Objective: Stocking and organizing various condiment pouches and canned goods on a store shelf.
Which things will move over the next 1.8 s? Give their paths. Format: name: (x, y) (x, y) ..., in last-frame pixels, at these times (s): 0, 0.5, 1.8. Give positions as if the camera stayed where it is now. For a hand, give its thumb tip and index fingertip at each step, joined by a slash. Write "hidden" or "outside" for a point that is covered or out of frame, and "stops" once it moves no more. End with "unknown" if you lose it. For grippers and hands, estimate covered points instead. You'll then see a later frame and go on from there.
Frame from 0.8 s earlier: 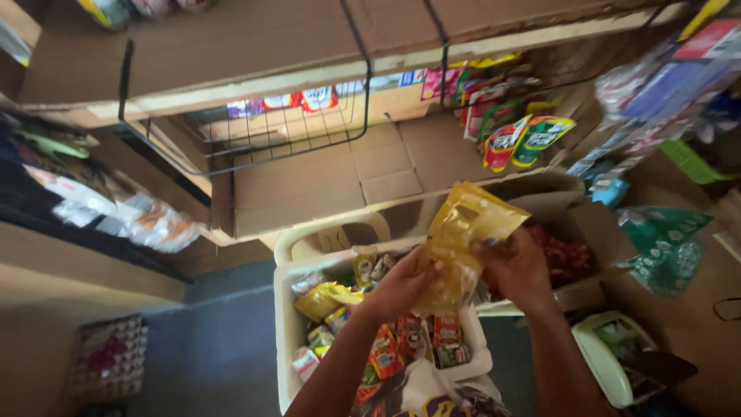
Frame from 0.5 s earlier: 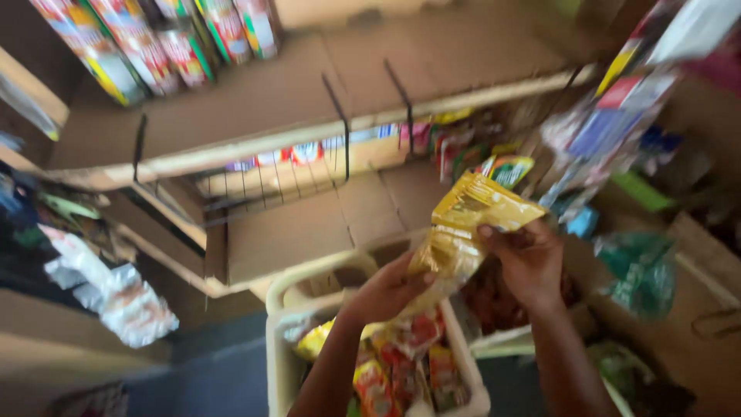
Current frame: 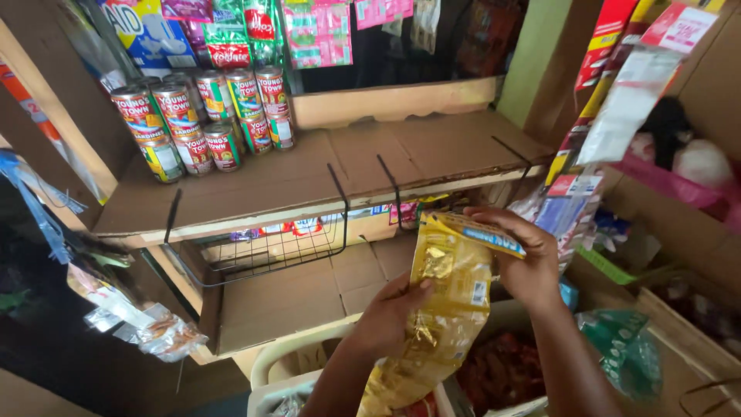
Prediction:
left hand: (428, 281)/(442, 271) (446, 260)/(465, 252) (434, 260)/(443, 241)
right hand: (483, 234)/(481, 216) (510, 248)/(489, 233) (475, 279)/(476, 247)

